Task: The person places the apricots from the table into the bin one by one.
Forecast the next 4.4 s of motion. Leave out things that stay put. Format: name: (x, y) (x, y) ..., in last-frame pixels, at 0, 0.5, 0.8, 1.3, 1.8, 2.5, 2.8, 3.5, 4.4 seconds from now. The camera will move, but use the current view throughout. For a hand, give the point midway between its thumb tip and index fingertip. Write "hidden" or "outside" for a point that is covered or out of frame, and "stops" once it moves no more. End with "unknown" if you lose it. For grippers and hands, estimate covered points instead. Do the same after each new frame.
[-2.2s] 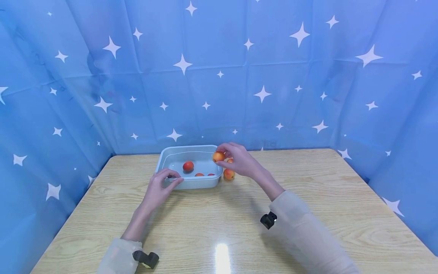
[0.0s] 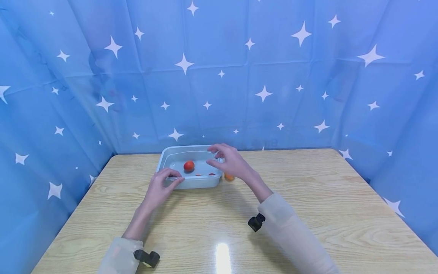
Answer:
orange apricot: (185, 166) (174, 170) hidden hidden hidden hidden hidden hidden hidden
orange apricot: (229, 176) (229, 176) (229, 176) (229, 176) (229, 176) (229, 176) (229, 175) (232, 174) (234, 165)
right hand: (212, 156) (219, 154) (225, 154) (231, 156) (232, 164) (232, 170) (232, 173) (235, 174) (237, 164)

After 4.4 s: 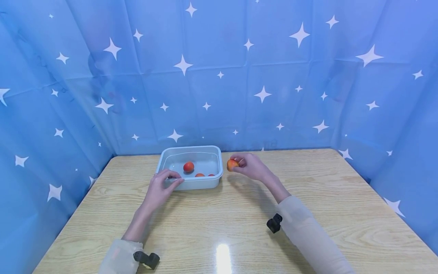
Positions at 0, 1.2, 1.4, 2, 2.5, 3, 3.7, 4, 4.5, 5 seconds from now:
orange apricot: (233, 165) (216, 156) (212, 156) (204, 156) (206, 171) stops
right hand: (236, 165) (220, 157) (217, 156) (209, 157) (206, 160) (208, 158) (215, 149) (220, 147) (228, 145) (233, 150)

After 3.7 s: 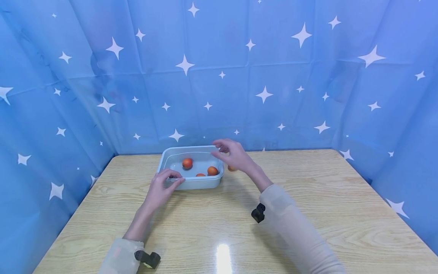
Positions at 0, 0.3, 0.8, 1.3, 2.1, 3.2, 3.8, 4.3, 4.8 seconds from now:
orange apricot: (232, 167) (232, 167) (232, 167) (232, 167) (233, 165) (235, 161) (235, 157) (231, 153) (225, 152)
right hand: (217, 149) (221, 146) (229, 145) (234, 150) (236, 161) (238, 162) (239, 157) (235, 153) (229, 153)

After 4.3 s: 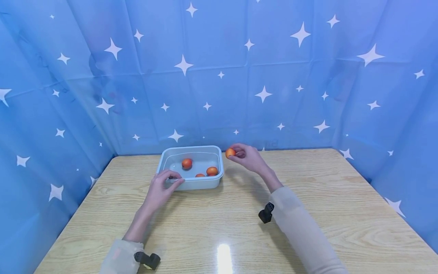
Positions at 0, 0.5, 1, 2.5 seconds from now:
orange apricot: (231, 153) (224, 152) (215, 153) (182, 176)
right hand: (234, 153) (228, 153) (219, 154) (203, 160)

